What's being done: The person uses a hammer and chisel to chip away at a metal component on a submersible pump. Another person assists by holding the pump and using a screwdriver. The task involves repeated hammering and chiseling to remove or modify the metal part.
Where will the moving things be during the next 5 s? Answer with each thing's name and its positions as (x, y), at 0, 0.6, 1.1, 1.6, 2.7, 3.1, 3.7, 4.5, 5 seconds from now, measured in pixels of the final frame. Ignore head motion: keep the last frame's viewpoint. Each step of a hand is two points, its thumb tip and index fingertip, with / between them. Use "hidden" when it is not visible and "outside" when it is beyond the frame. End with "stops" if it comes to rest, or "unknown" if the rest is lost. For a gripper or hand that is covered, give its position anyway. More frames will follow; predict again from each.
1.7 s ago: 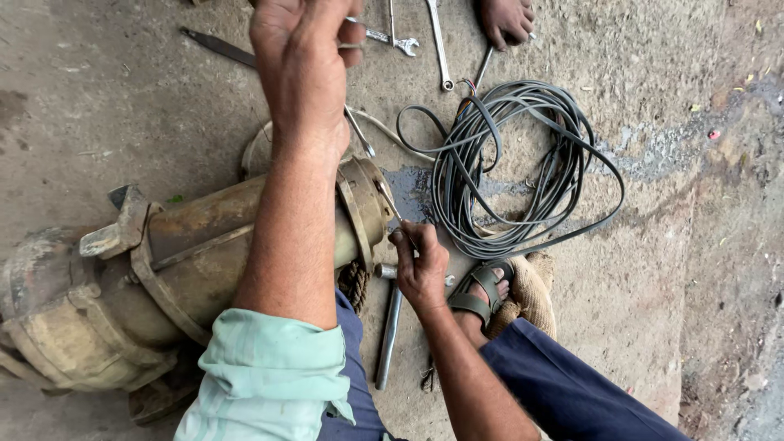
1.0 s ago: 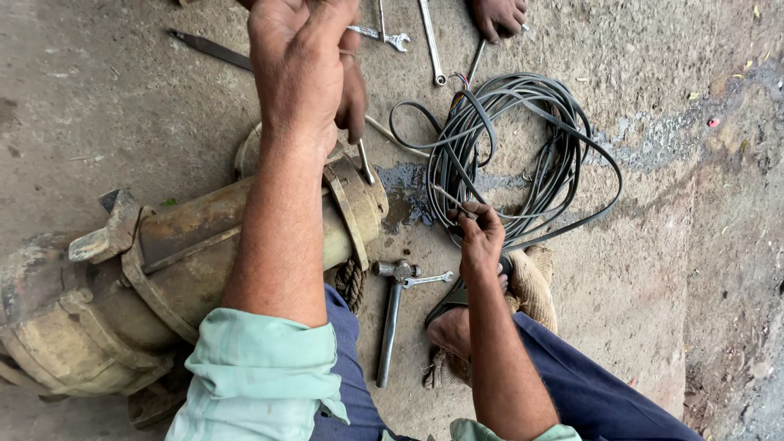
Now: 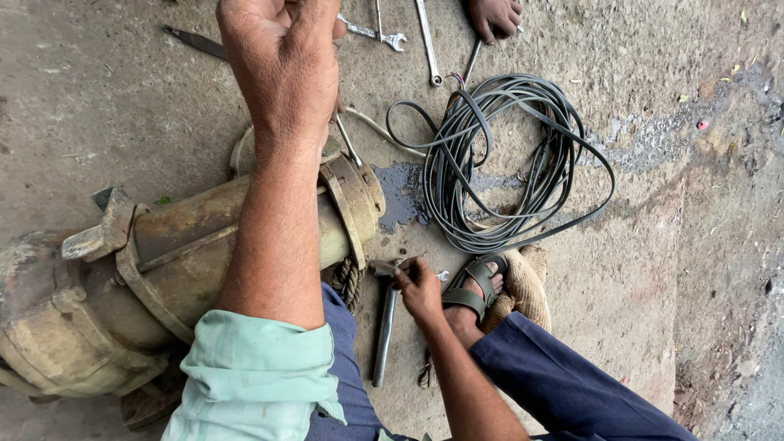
ball-peen hammer with steel handle: (387, 312) (387, 312) (387, 312) (387, 312) (387, 307) (388, 306) (398, 303) (398, 304) (397, 296)
small open-ended wrench: (433, 232) (413, 232) (413, 232) (409, 232) (300, 57) stops
silver open-ended wrench: (436, 277) (426, 278) (432, 254) hidden (355, 51) stops
left hand: outside outside outside/(333, 5) outside outside outside outside (287, 98)/(247, 77) unknown
right hand: (390, 262)/(393, 262) (414, 266)/(427, 282) (418, 248)/(438, 247) (404, 243)/(417, 228) (368, 284)/(396, 301) (368, 310)/(384, 308) (381, 290)/(389, 290) (380, 311)/(394, 318) (373, 304)/(392, 307)

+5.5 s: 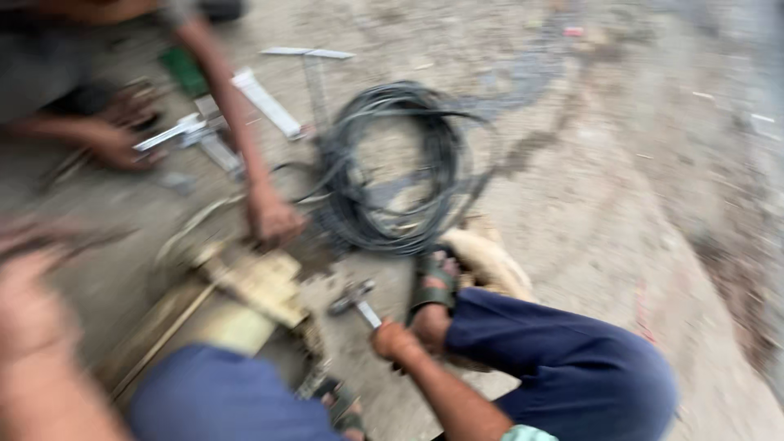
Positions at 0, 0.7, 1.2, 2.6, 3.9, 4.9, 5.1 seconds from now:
ball-peen hammer with steel handle: (372, 320) (370, 309) (487, 239) (367, 272) (351, 238) (355, 254) (321, 279)
flat steel chisel: (61, 243) (268, 222) (304, 228) (291, 243) (178, 216) (150, 232) (152, 230)
left hand: (70, 241)/(63, 225) (284, 231)/(277, 225) (314, 242)/(300, 223) (307, 250)/(299, 237) (192, 198)/(177, 195) (157, 209)/(136, 202) (152, 209)/(126, 203)
right hand: (372, 327)/(384, 329) (361, 320)/(380, 320) (446, 272)/(460, 262) (390, 284)/(404, 268) (362, 280)/(354, 280) (363, 290)/(353, 287) (335, 290)/(348, 294)

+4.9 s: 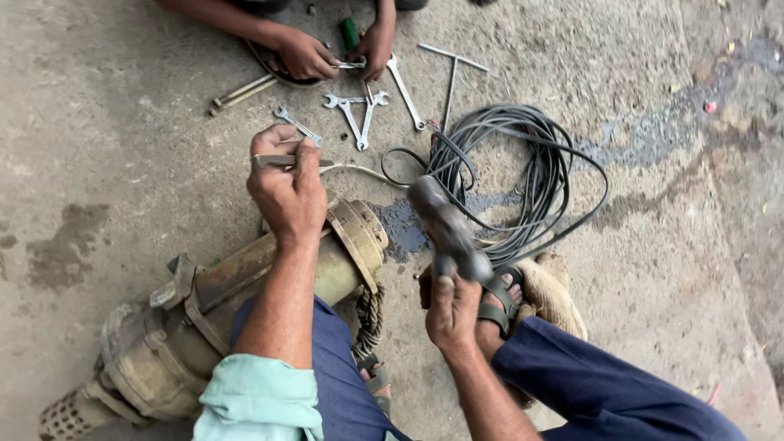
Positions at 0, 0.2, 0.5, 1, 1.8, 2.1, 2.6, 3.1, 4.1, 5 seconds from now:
ball-peen hammer with steel handle: (450, 243) (405, 256) (451, 249) (450, 265) (411, 298) (404, 308) (411, 306) (411, 306) (422, 192) (416, 191)
flat steel chisel: (289, 160) (291, 159) (287, 161) (281, 160) (234, 171) (254, 177) (263, 171) (280, 163) (253, 145) (245, 146)
left hand: (307, 142)/(294, 131) (304, 141)/(287, 129) (301, 142)/(281, 127) (295, 141)/(272, 126) (263, 170)/(255, 154) (274, 163)/(269, 163) (290, 162)/(282, 158) (305, 157)/(308, 153) (259, 132)/(271, 129) (249, 131)/(262, 130)
right hand: (442, 279)/(428, 274) (409, 271)/(416, 279) (440, 275)/(429, 278) (434, 284)/(424, 273) (388, 312)/(402, 317) (378, 324)/(398, 330) (345, 211)/(335, 238) (383, 194)/(364, 227) (427, 206)/(440, 200) (432, 171)/(431, 172)

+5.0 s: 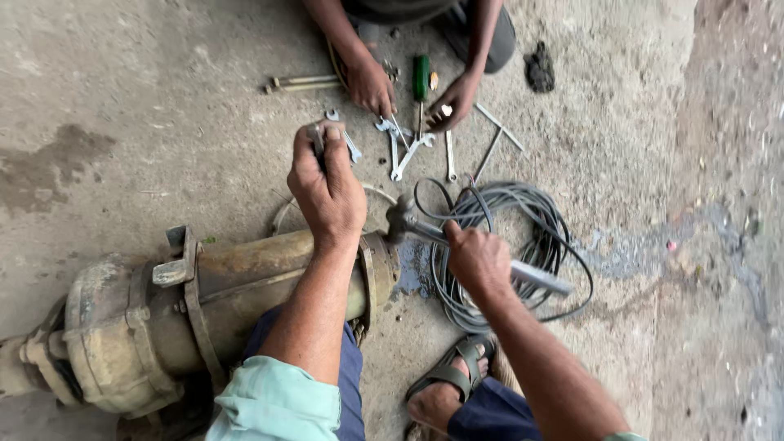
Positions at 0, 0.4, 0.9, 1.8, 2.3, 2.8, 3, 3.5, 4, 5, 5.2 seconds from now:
ball-peen hammer with steel handle: (441, 238) (449, 226) (447, 224) (493, 152) (515, 131) (498, 169) (429, 244) (432, 251) (473, 318) (423, 328) (432, 326)
flat steel chisel: (318, 142) (313, 141) (310, 141) (307, 138) (308, 138) (311, 136) (304, 138) (312, 139) (380, 183) (381, 206) (370, 193)
left hand: (331, 131)/(340, 133) (325, 131)/(335, 132) (322, 131)/(329, 131) (319, 135)/(329, 134) (318, 139)/(326, 135) (321, 139)/(329, 132) (317, 140)/(322, 131) (325, 139)/(338, 143) (381, 159)/(391, 166) (394, 188)/(389, 188) (376, 170)/(374, 169)
right hand: (459, 223)/(456, 223) (463, 220)/(466, 224) (467, 220)/(470, 214) (486, 185)/(495, 172) (499, 171)/(505, 161) (493, 200)/(498, 192) (458, 237)/(456, 226) (462, 235)/(458, 228) (440, 326)/(452, 324) (416, 341)/(413, 345) (417, 339)/(417, 336)

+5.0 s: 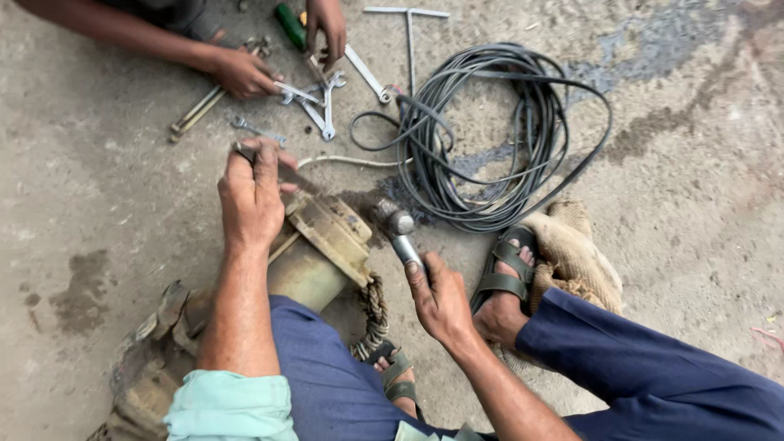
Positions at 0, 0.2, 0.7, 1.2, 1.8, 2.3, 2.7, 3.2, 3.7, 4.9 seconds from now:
ball-peen hammer with steel handle: (407, 251) (399, 246) (393, 231) (388, 228) (400, 224) (395, 235) (405, 239) (450, 243) (476, 239) (574, 130)
flat steel chisel: (276, 168) (254, 163) (251, 163) (275, 175) (274, 184) (284, 188) (300, 184) (354, 204) (375, 184) (380, 193)
left hand: (266, 144)/(277, 147) (234, 140)/(246, 139) (231, 141)/(238, 140) (263, 150)/(270, 157) (259, 158)/(265, 166) (270, 162)/(276, 166) (303, 172)/(308, 179) (372, 207)/(357, 200) (391, 195)/(381, 175) (393, 203)/(387, 189)
right hand: (411, 267)/(418, 271) (397, 265)/(405, 262) (395, 250)/(404, 252) (389, 236)/(403, 239) (406, 245)/(413, 247) (400, 258)/(403, 251) (405, 249)/(414, 265) (432, 272)/(447, 270) (466, 261)/(482, 223) (530, 166)/(552, 170)

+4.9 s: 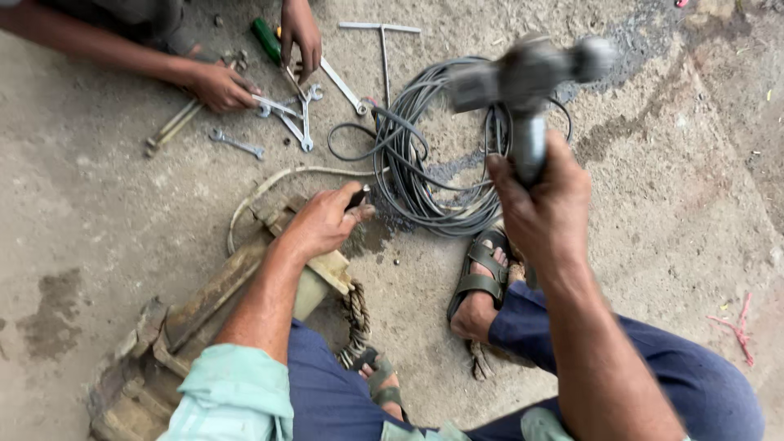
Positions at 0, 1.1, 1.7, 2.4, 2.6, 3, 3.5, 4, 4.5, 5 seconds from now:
ball-peen hammer with steel handle: (529, 135) (405, 331) stops
flat steel chisel: (356, 198) (272, 151) (265, 155) (246, 144) (251, 147) (266, 160) (299, 187) (352, 224) (369, 240) (359, 264)
left hand: (369, 208)/(364, 195) (293, 140)/(284, 156) (289, 140)/(279, 158) (266, 141)/(269, 149) (271, 142)/(273, 155) (284, 155)/(287, 166) (309, 166)/(310, 177) (363, 216)/(363, 209) (324, 206)/(334, 178) (323, 195)/(331, 165)
right hand: (494, 169)/(515, 172) (380, 311)/(394, 304) (378, 295)/(390, 294) (370, 274)/(383, 279) (362, 273)/(371, 284) (357, 273)/(361, 282) (365, 247)/(361, 260) (373, 220)/(347, 239) (374, 260)/(372, 260) (377, 255)/(371, 258)

